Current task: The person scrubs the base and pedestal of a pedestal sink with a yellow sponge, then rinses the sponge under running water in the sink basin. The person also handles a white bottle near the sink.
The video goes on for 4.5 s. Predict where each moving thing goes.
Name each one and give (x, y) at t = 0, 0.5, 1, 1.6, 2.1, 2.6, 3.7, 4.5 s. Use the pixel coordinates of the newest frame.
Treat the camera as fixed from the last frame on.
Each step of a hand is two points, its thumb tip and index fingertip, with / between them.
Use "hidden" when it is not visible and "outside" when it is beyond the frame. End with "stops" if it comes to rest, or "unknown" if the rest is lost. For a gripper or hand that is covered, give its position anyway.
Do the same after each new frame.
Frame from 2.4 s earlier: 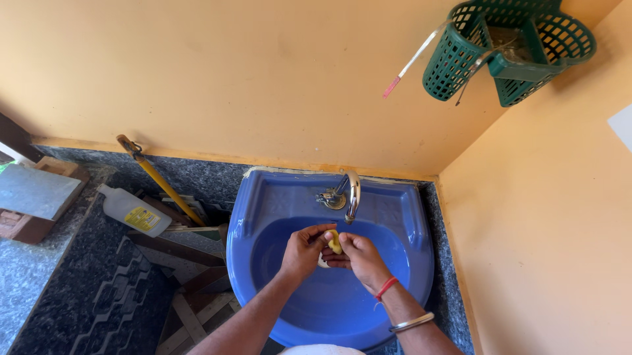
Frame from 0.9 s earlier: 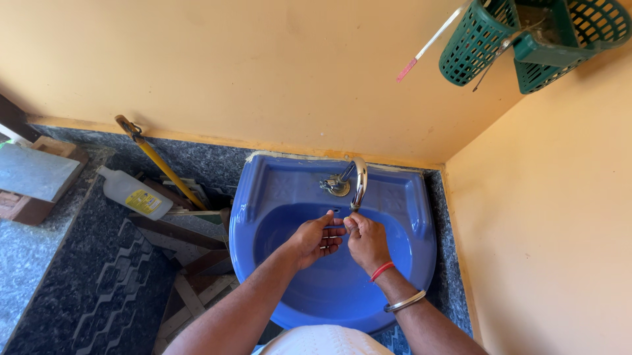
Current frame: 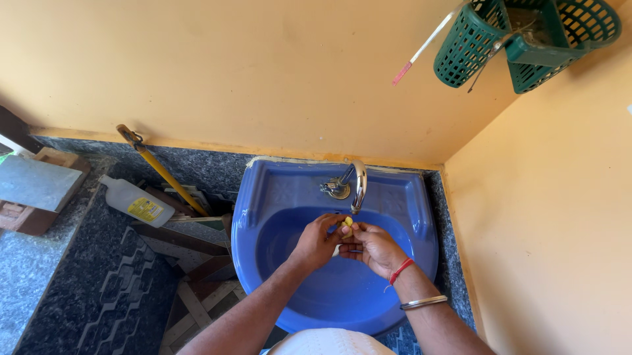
left hand: (349, 229)/(347, 216) (351, 232)/(342, 220) (344, 222)/(339, 223) (331, 209)/(340, 233) (335, 217)/(339, 233) (337, 213)/(346, 229) (336, 221)/(340, 223) (336, 220)/(344, 230)
right hand: (353, 224)/(345, 230) (356, 218)/(343, 229) (340, 230)/(342, 214) (349, 227)/(350, 227) (350, 226)/(351, 232) (345, 222)/(345, 224) (343, 236)/(338, 216) (336, 236)/(343, 226)

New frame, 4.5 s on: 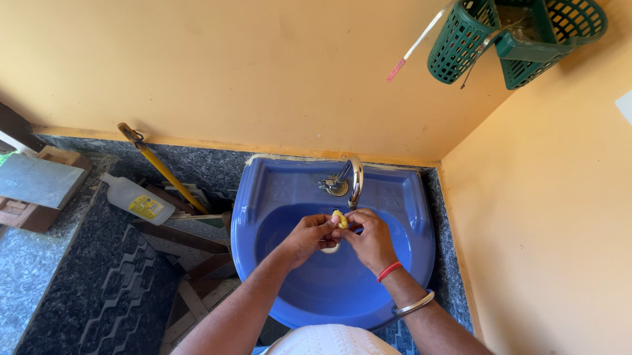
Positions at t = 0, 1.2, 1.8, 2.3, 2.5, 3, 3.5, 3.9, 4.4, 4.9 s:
large yellow sponge piece: (340, 219) (333, 222) (329, 215) (326, 209) (309, 205) (203, 215) (76, 234) (41, 231) (35, 243) (35, 243)
white plastic bottle with yellow label: (138, 200) (138, 200) (138, 200) (138, 200) (138, 200) (138, 200) (138, 200) (138, 200) (138, 200) (113, 162)
left hand: (335, 215)/(342, 225) (331, 211)/(331, 224) (332, 206)/(331, 218) (327, 199)/(329, 214) (300, 193)/(309, 206) (182, 224)/(186, 208) (13, 264)/(7, 264) outside outside outside
right hand: (334, 231)/(341, 221) (329, 226)/(325, 211) (330, 217)/(334, 221) (327, 211)/(330, 211) (297, 211)/(298, 200) (187, 218)/(184, 207) (63, 231)/(68, 227) (28, 228)/(34, 222) (32, 213)/(38, 205) (117, 160)/(123, 132)

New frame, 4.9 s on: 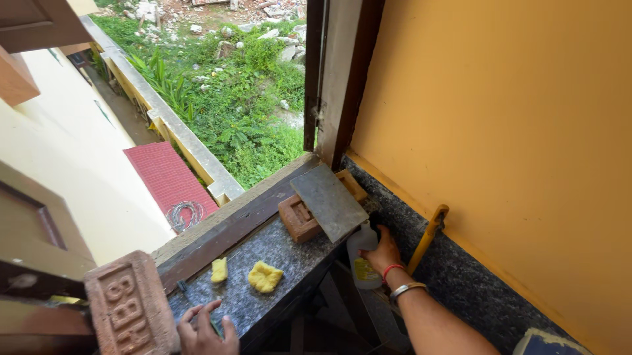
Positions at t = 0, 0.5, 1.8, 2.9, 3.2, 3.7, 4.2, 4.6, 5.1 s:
white plastic bottle with yellow label: (364, 258) (370, 281) outside outside outside outside outside outside outside
left hand: (223, 323)/(214, 308) (305, 333)/(284, 308) outside outside outside outside outside outside outside
right hand: (360, 252)/(377, 227) (381, 278)/(396, 263) outside outside outside outside outside outside outside

